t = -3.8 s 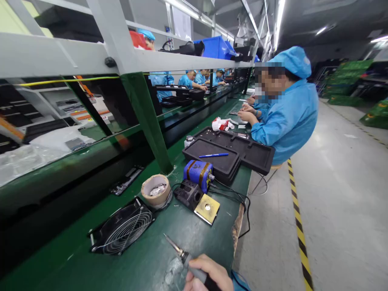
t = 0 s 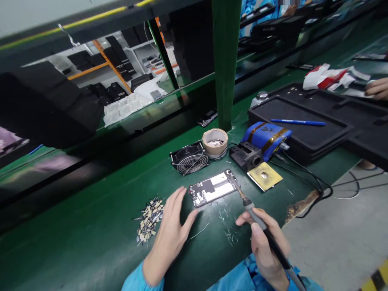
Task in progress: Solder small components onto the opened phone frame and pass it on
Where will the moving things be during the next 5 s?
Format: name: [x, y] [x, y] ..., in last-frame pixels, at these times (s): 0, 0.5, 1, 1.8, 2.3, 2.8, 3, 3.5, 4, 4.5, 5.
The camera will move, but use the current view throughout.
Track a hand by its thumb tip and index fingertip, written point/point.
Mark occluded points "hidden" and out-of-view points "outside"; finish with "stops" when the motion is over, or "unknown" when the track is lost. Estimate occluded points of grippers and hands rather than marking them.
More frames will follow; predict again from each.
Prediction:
soldering iron with grey and black handle: [262, 226] [246, 220] [243, 221] [242, 222] [246, 223] [247, 224] [247, 224] [247, 222] [247, 222] [229, 230] [241, 221]
thin silver solder wire: [195, 235] [136, 266] [133, 268] [128, 266] outside outside stops
small wired component: hidden hidden hidden hidden hidden hidden hidden [144, 214] [142, 213] [209, 226] [197, 199]
left hand: [195, 214]/[188, 193] [187, 213]/[190, 220] [186, 215]/[190, 221] [188, 214]/[191, 220] [184, 237]/[191, 232] [152, 204]/[158, 207] [141, 207]/[145, 210] [146, 209]/[143, 219] [140, 216]/[142, 219] [210, 224]/[210, 233] [198, 202]/[199, 209]
right hand: [255, 223]/[249, 212] [233, 214]/[228, 210] [229, 216]/[224, 211] [229, 217]/[224, 213] [234, 216]/[229, 212] [235, 218]/[230, 212] [235, 216]/[230, 211] [236, 217]/[232, 211] [236, 217]/[231, 212] [215, 223]/[210, 221] [225, 214]/[222, 209]

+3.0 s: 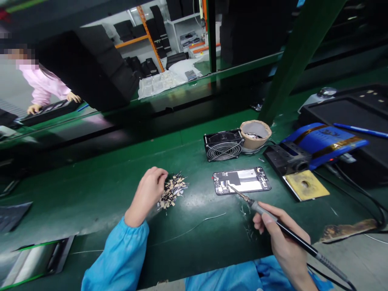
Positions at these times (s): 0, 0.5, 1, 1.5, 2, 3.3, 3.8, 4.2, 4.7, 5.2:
soldering iron with grey and black handle: [275, 221] [275, 220] [276, 220] [255, 220] [269, 217] [272, 221] stops
small wired component: hidden [167, 182] [166, 181] [232, 211] [222, 183] stops
left hand: [165, 175]/[167, 179] [169, 178]/[164, 187] [165, 182]/[165, 186] [234, 209]/[232, 217] [222, 186]/[221, 193] [222, 181]/[221, 187] stops
right hand: [262, 210]/[256, 204] [263, 211]/[257, 205] [264, 211]/[257, 205] [238, 209]/[235, 206] [251, 205]/[248, 199] [254, 212]/[250, 206] [257, 212]/[252, 206] [254, 210]/[249, 204] [253, 210]/[248, 204] [256, 213]/[251, 207]

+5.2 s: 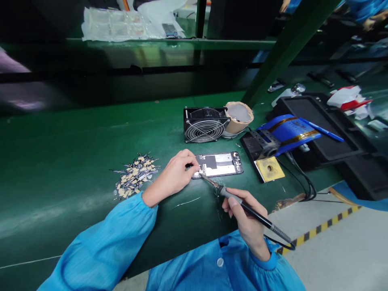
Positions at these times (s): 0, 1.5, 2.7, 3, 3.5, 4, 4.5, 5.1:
soldering iron with grey and black handle: [242, 204] [259, 150] [247, 204] [244, 203] [244, 203] [242, 202] [241, 202] [252, 203]
thin silver solder wire: [178, 205] [178, 205] [119, 214] [120, 213] [119, 212] [121, 208] [119, 210] [162, 209]
left hand: [197, 166]/[197, 173] [195, 170]/[194, 161] [185, 177]/[186, 185] [182, 177]/[183, 185] [183, 176]/[185, 184] [185, 174]/[186, 182] [185, 175]/[186, 182] [192, 168]/[196, 163]
right hand: [229, 198]/[226, 192] [252, 145]/[251, 134] [234, 196]/[231, 191] [230, 197]/[227, 192] [231, 198]/[227, 192] [229, 196]/[225, 190] [228, 196]/[224, 190] [239, 195]/[234, 190]

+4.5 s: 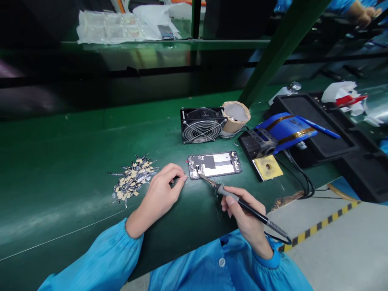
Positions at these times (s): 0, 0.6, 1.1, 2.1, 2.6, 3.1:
soldering iron with grey and black handle: [240, 201] [250, 202] [258, 204] [258, 207] [252, 199] [258, 156]
opened phone frame: [214, 165] [216, 164] [215, 165] [145, 97] [151, 97] [151, 97]
thin silver solder wire: [118, 213] [161, 210] stops
left hand: [184, 175]/[185, 183] [190, 168]/[194, 163] [197, 167]/[197, 163] [132, 97]/[125, 83] [228, 267]/[196, 257] [241, 266]/[202, 252]
right hand: [227, 195]/[223, 190] [237, 194]/[233, 189] [246, 195]/[242, 188] [249, 197]/[245, 190] [242, 192]/[239, 185] [250, 140]/[247, 131]

